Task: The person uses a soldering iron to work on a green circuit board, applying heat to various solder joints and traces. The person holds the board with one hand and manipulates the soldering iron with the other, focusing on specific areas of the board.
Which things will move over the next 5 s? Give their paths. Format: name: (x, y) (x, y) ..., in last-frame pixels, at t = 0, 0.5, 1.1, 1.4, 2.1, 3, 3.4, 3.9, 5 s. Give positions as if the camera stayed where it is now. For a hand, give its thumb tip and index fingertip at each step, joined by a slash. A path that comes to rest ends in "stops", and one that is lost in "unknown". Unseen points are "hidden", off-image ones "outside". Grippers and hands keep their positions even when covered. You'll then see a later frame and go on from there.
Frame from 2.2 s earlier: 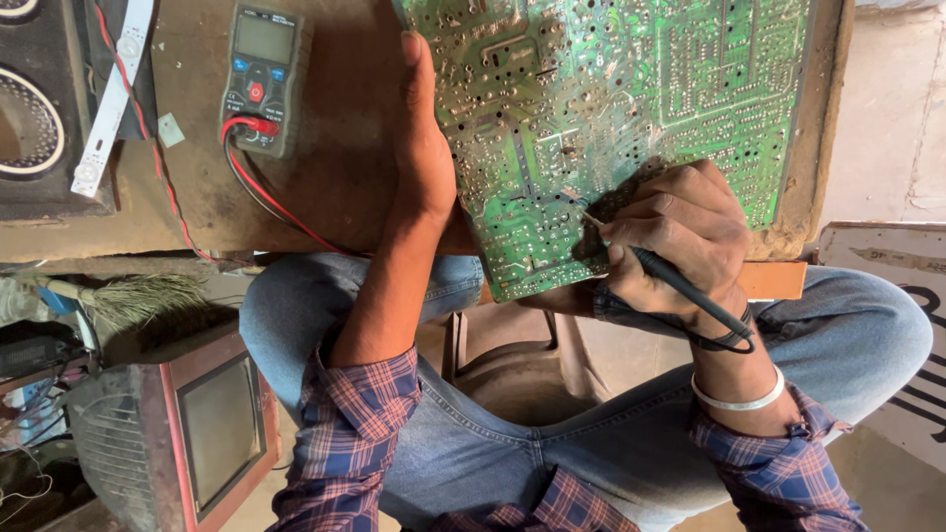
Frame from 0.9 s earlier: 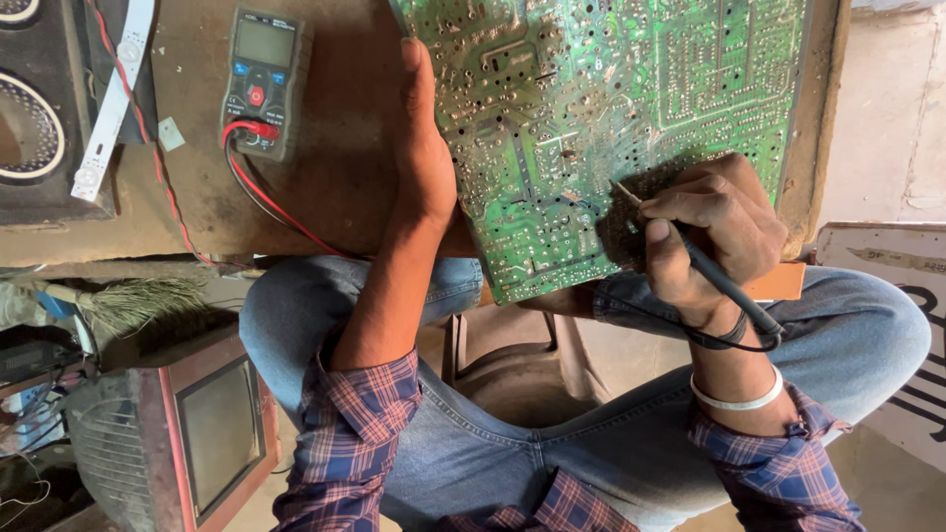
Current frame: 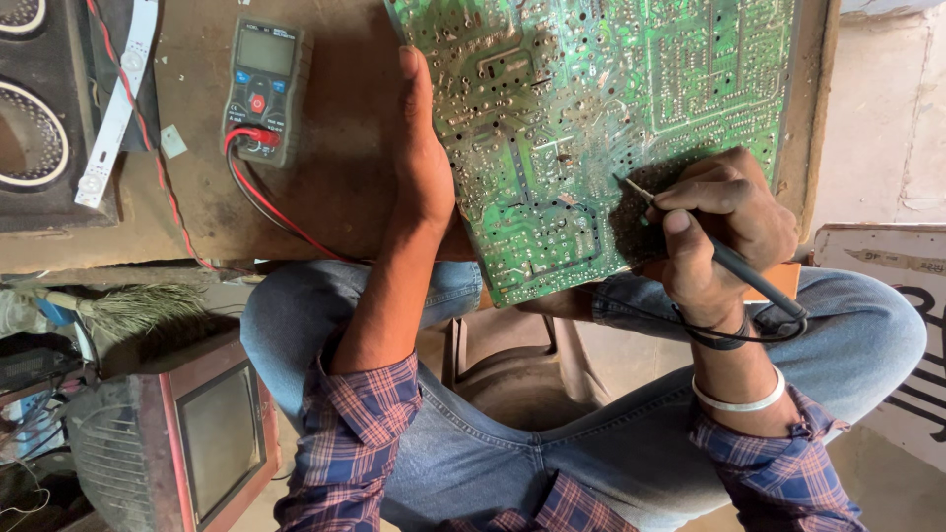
black pen-shaped soldering iron: (717, 251) (710, 252) (708, 251) (695, 254) (680, 261) (690, 261) (694, 258) (676, 248) (669, 249)
right hand: (672, 200)/(672, 193) (662, 199)/(666, 195) (657, 200)/(665, 196) (647, 201)/(656, 197) (636, 212)/(637, 208) (649, 209)/(646, 205) (651, 204)/(650, 200) (638, 193)/(646, 184) (618, 204)/(626, 186)

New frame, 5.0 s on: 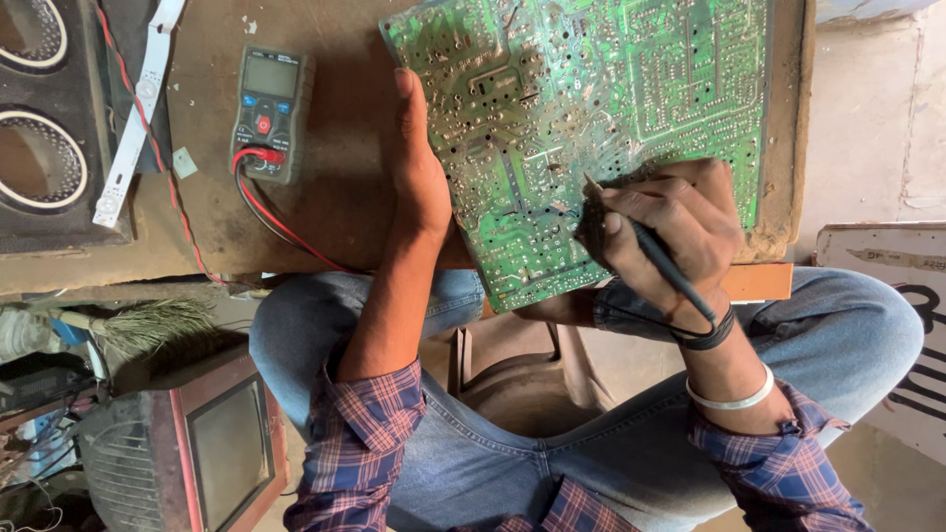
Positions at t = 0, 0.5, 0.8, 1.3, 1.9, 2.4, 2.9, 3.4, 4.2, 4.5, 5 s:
black pen-shaped soldering iron: (653, 250) (643, 255) (649, 251) (653, 248) (657, 260) (656, 261) (655, 263) (687, 246) (656, 230) (660, 222) (673, 228)
right hand: (603, 208)/(610, 191) (596, 217)/(602, 203) (601, 211)/(605, 198) (610, 208)/(616, 198) (615, 216)/(621, 208) (613, 215)/(617, 209) (614, 217)/(617, 208) (653, 186)/(652, 182) (622, 187)/(629, 168) (628, 180)/(634, 167) (641, 178)/(647, 171)

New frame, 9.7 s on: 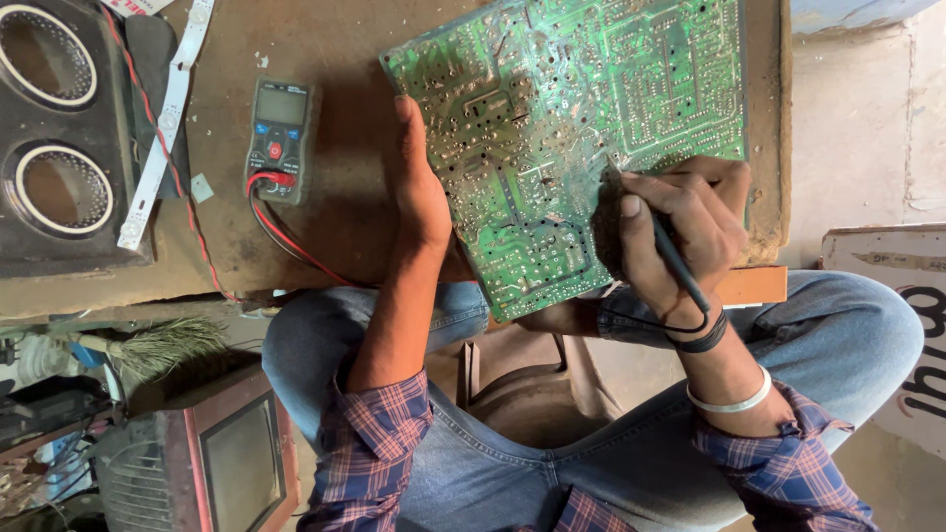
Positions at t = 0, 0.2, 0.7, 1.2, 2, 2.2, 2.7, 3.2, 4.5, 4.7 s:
black pen-shaped soldering iron: (662, 239) (655, 241) (652, 243) (653, 246) (648, 245) (649, 246) (643, 249) (654, 248) (670, 243) (664, 247)
right hand: (627, 190)/(629, 180) (620, 194)/(624, 182) (615, 201)/(617, 188) (616, 204)/(619, 193) (612, 204)/(615, 191) (615, 203)/(614, 191) (608, 211)/(610, 195) (622, 199)/(625, 192) (639, 187)/(638, 181) (632, 190)/(635, 187)

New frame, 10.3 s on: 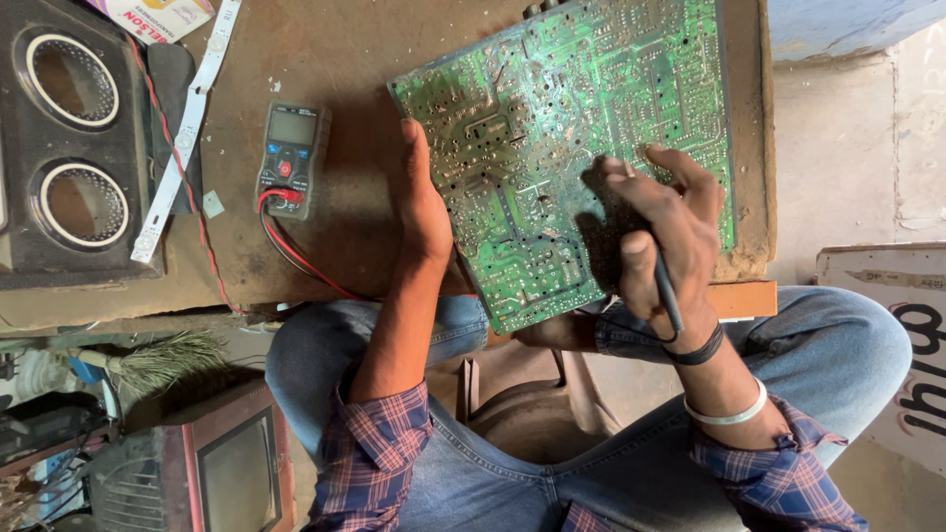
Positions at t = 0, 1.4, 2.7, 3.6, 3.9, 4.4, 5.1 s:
right hand: (628, 234)/(613, 180) (599, 223)/(610, 211) stops

